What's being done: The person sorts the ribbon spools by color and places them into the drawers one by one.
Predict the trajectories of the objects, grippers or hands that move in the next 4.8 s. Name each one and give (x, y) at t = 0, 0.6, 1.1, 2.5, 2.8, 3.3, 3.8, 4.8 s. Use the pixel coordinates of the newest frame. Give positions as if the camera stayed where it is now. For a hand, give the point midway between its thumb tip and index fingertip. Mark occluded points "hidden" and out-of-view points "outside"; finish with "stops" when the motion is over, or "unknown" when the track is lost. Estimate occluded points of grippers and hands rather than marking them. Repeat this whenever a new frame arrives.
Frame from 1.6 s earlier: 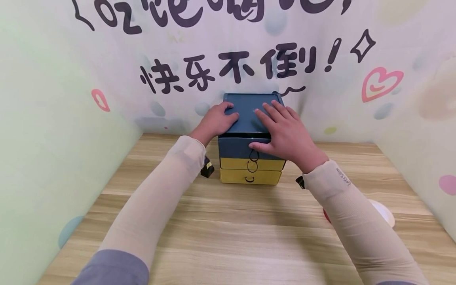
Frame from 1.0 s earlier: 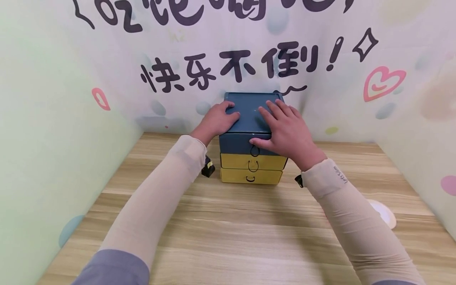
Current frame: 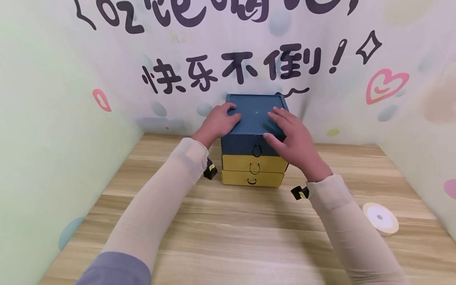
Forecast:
right hand: (265, 125) (280, 136) (291, 142) (258, 175) (253, 174) (250, 169) (247, 171) (246, 171)

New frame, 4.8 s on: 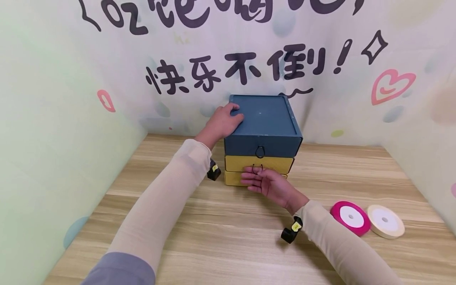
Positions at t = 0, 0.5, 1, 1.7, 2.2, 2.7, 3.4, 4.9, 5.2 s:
yellow drawer: (258, 165) (259, 167) (259, 169) (260, 170) (260, 171) (261, 174) (262, 180) (264, 187) (263, 190)
right hand: (249, 171) (249, 175) (248, 178) (249, 182) (250, 186) (250, 191) (251, 203) (254, 221) (252, 225)

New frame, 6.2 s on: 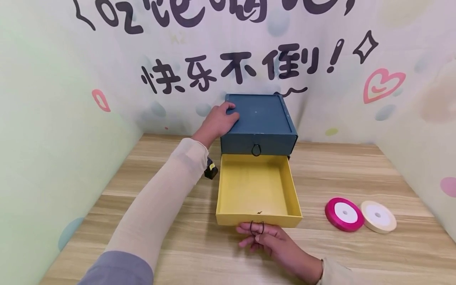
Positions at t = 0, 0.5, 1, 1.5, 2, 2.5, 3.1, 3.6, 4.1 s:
right hand: (246, 231) (248, 246) (267, 251) (273, 240) (279, 211) (298, 194) (320, 191) (330, 202) (327, 208)

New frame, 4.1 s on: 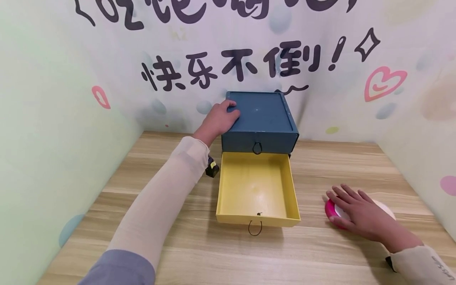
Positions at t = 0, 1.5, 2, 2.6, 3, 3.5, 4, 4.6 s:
magenta ribbon spool: (344, 213) (345, 212) (345, 210) (336, 200) (328, 191) (312, 183) (288, 178) (272, 177)
right hand: (327, 206) (327, 211) (329, 209) (319, 200) (312, 194) (299, 188) (277, 185) (261, 183)

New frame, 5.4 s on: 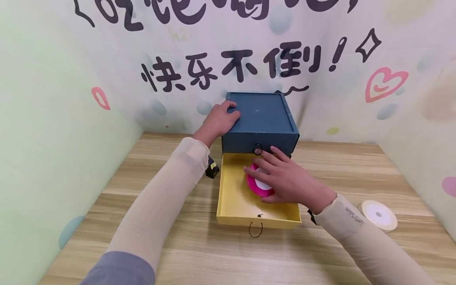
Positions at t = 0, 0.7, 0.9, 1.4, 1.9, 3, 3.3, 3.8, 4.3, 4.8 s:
yellow drawer: (258, 191) (258, 191) (258, 191) (258, 191) (258, 191) (258, 191) (258, 190) (259, 190) (260, 188) (256, 180)
right hand: (252, 185) (250, 186) (249, 186) (249, 188) (253, 188) (246, 206) (246, 201) (249, 193) (251, 190) (248, 171)

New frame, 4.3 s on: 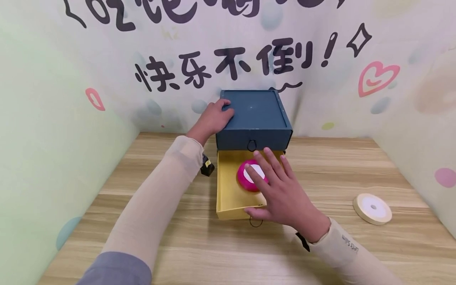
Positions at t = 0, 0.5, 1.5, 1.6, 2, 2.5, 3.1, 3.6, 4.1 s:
yellow drawer: (254, 184) (251, 177) (250, 166) (250, 166) (251, 164) (250, 162) stops
right hand: (245, 187) (242, 168) (245, 148) (244, 147) (245, 145) (243, 142) (243, 141) (245, 141) (256, 148)

